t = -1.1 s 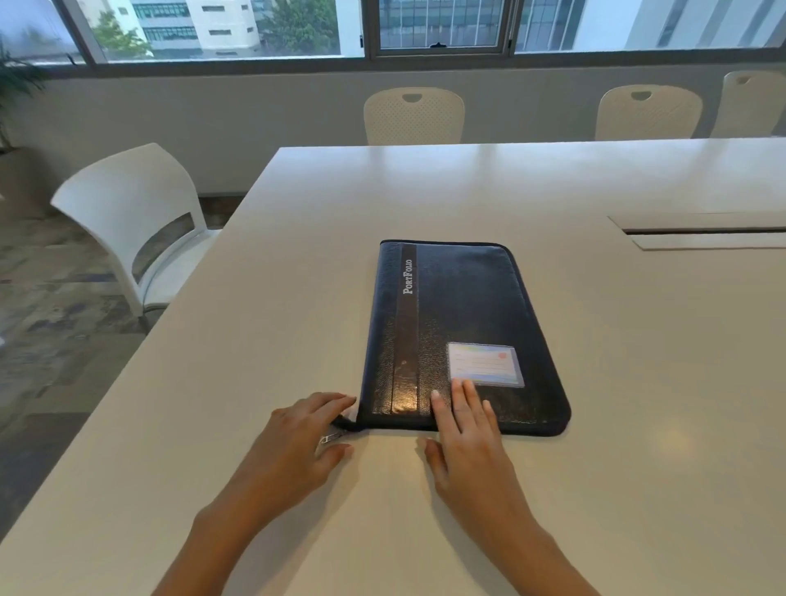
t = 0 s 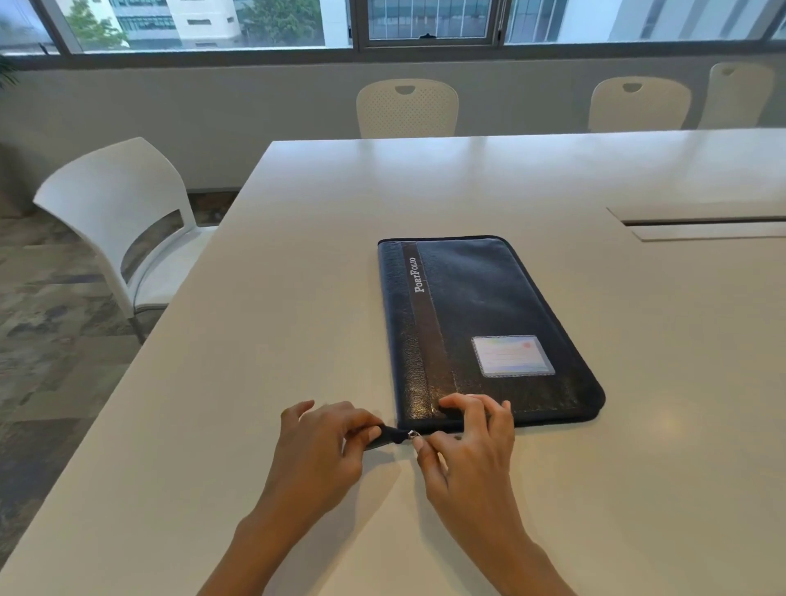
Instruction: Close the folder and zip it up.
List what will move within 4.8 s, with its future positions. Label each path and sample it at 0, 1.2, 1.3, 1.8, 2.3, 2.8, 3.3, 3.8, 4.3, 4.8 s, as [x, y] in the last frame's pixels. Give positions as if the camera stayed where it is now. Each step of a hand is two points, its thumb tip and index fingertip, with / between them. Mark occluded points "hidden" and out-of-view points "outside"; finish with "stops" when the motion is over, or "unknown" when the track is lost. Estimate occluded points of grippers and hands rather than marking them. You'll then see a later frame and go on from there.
black zippered portfolio folder: [473, 327] [470, 331] [469, 328] [470, 325] [467, 333] [464, 330] [456, 333] [455, 338] [461, 334] [461, 332]
left hand: [376, 424]/[387, 425] [591, 359]/[596, 348] [612, 369]/[606, 365] [617, 382]/[597, 371] [615, 386]/[592, 375] [539, 261]/[535, 254] [483, 233]/[474, 230] [483, 233]/[476, 227] [432, 252]/[378, 237] [432, 256]/[379, 239]
right hand: [424, 446]/[428, 464] [593, 425]/[597, 425] [593, 423]/[597, 428] [607, 386]/[607, 397] [547, 288]/[548, 292] [531, 266]/[529, 268] [531, 268]/[533, 272] [507, 236]/[505, 238] [496, 236]/[500, 236] [451, 230]/[455, 232]

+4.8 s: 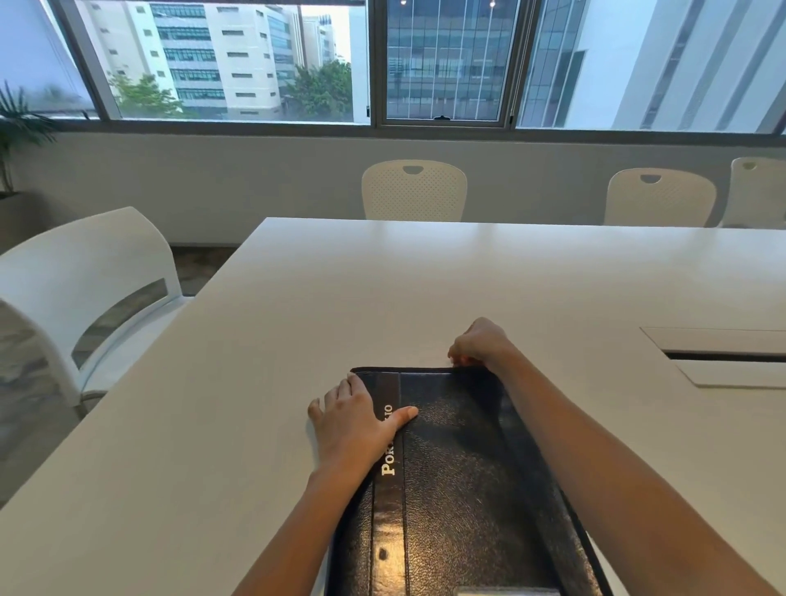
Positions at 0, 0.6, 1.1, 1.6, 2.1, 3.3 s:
black zippered portfolio folder: [452, 507] [452, 505] [450, 502] [462, 526] [413, 530] [265, 534]
left hand: [415, 404]/[351, 367] [410, 404]/[352, 367] [406, 409]/[344, 374] [386, 464]/[341, 456] [341, 476]/[298, 467] [194, 467]/[164, 446]
right hand: [445, 356]/[452, 358] [363, 359]/[368, 358] [435, 367]/[441, 348] [544, 476]/[562, 501] [508, 495]/[524, 510] [368, 488]/[386, 495]

